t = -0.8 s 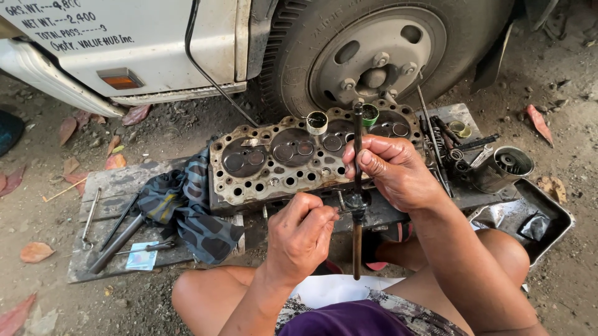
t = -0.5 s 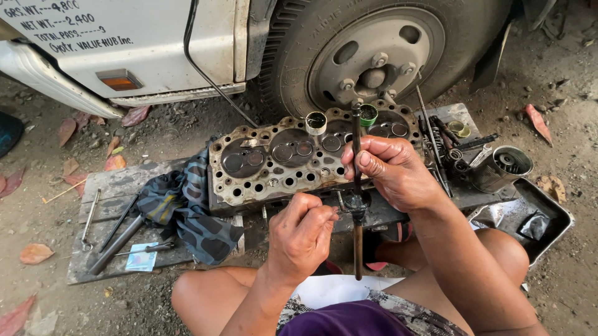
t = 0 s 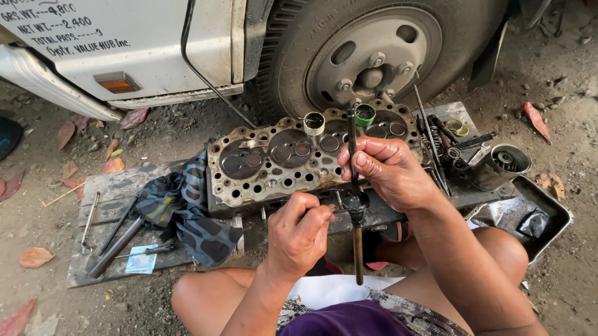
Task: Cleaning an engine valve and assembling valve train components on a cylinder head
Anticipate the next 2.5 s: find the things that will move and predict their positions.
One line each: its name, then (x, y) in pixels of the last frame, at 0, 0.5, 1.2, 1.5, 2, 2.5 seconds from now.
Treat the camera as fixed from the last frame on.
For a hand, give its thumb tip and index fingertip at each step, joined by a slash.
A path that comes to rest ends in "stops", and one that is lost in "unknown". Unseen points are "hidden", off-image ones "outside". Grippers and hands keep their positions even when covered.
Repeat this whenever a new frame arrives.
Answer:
engine valve on a wooden lapping stick: (355, 196) (356, 195) (355, 194) (355, 194) (367, 191) (432, 147)
thin metal applicator pick: (338, 212) (337, 212) (331, 207) (331, 203) (338, 199) (367, 113)
left hand: (326, 212)/(328, 212) (328, 212)/(324, 215) (322, 208)/(318, 212) (320, 207)/(318, 208) (332, 208)/(325, 205) (358, 117)/(356, 114)
right hand: (355, 160)/(344, 161) (357, 159)/(349, 159) (357, 162)/(351, 158) (356, 162)/(356, 157) (363, 165)/(369, 158) (459, 97)/(460, 97)

